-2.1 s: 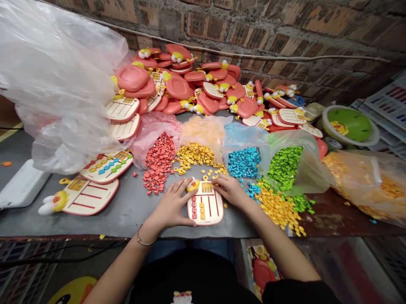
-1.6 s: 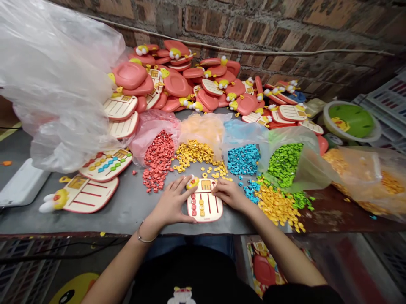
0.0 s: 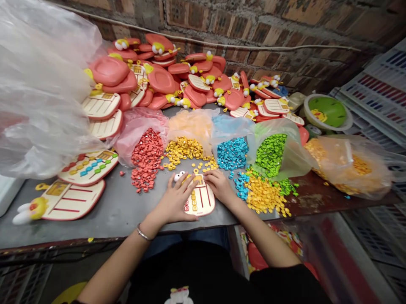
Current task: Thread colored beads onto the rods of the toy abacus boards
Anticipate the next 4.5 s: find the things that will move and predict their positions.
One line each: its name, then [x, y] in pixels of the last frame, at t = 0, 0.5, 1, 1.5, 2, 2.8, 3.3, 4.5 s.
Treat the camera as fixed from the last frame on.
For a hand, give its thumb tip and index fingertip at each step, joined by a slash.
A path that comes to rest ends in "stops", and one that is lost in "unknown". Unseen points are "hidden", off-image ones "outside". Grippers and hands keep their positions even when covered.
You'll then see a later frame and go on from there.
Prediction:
blue bead: [206, 181] [199, 189] [202, 207] stops
blue bead: hidden hidden hidden hidden [199, 191] [202, 202] stops
blue bead: hidden hidden hidden hidden hidden [214, 177] hidden [201, 198]
left hand: [198, 219]/[199, 181] [198, 218]/[198, 180] [196, 218]/[200, 189] [198, 220]/[198, 186] [198, 218]/[198, 183] [198, 219]/[199, 187] [197, 219]/[198, 187] [197, 218]/[202, 194]
right hand: [205, 179]/[202, 183] [201, 187]/[199, 180] [231, 175]/[227, 177] [203, 178]/[202, 179] [200, 193]/[197, 192] [215, 179]/[213, 177] [207, 183]/[203, 183] [212, 176]/[210, 175]

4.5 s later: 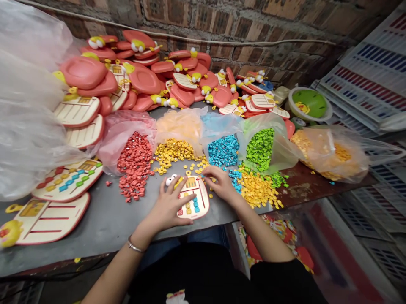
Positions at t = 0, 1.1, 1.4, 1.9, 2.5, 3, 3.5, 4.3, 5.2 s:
green bead: hidden hidden hidden hidden hidden [202, 179] [201, 183] [201, 190] [205, 208]
left hand: [192, 221]/[196, 196] [192, 220]/[193, 185] [190, 219]/[194, 192] stops
right hand: [205, 177]/[202, 177] [195, 195]/[193, 188] [252, 159]/[250, 156] [257, 154]/[253, 151] [206, 183]/[200, 182] [201, 180]/[200, 180] [201, 184]/[198, 184] [200, 193]/[200, 193] [212, 183]/[207, 183]

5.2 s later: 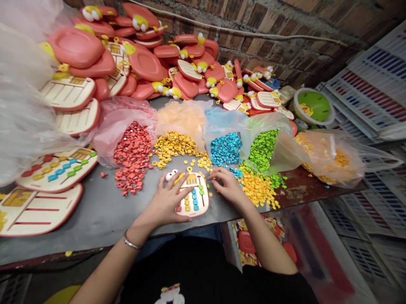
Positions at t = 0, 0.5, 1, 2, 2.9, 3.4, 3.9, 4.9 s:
right hand: [212, 181]/[208, 181] [210, 182]/[207, 184] [199, 179]/[194, 180] [204, 190]/[203, 193] [240, 171]/[236, 174] [198, 177]/[197, 181] [222, 185]/[220, 186] [198, 177]/[198, 181]

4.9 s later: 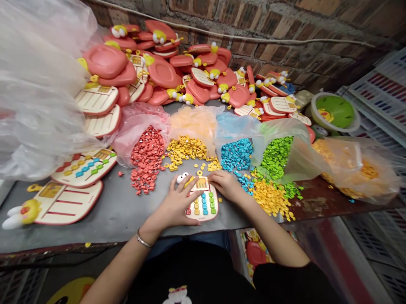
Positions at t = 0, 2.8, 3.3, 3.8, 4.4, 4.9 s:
cream and pink rabbit abacus board: [244, 110] hidden [268, 125] [198, 193] stops
left hand: [199, 225]/[204, 191] [190, 191]/[196, 183] [184, 198]/[188, 189] [192, 218]/[192, 193] [190, 223]/[190, 188] [189, 221]/[187, 181]

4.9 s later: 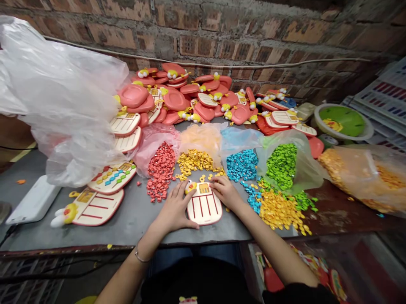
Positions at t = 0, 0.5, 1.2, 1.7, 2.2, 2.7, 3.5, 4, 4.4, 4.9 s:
cream and pink rabbit abacus board: [204, 203] [202, 205] [202, 204] [202, 205] [203, 202] [206, 195] [205, 204] stops
red bead: hidden hidden [193, 197] [194, 206] [195, 216] stops
red bead: hidden hidden hidden hidden hidden hidden [211, 184] [205, 192] [200, 198] [193, 207]
right hand: [211, 187]/[208, 190] [205, 200]/[202, 205] [196, 198]/[193, 204] [192, 198]/[188, 200] [195, 207]/[192, 208] [169, 204]/[171, 196] [212, 186]/[210, 185] [214, 193]/[212, 196] [196, 195]/[193, 194] [192, 207]/[191, 201]

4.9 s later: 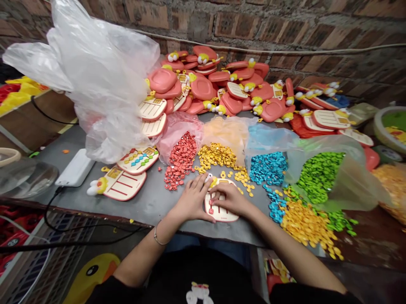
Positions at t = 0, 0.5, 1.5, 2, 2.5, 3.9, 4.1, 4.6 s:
red bead: hidden hidden [212, 189] [212, 201] stops
right hand: [211, 202]/[210, 196] [191, 168]/[190, 169] [216, 193]/[214, 190] [188, 174]/[186, 171] [224, 172]/[220, 174] [226, 193]/[224, 186] [212, 194]/[209, 187] [208, 165]/[206, 166]

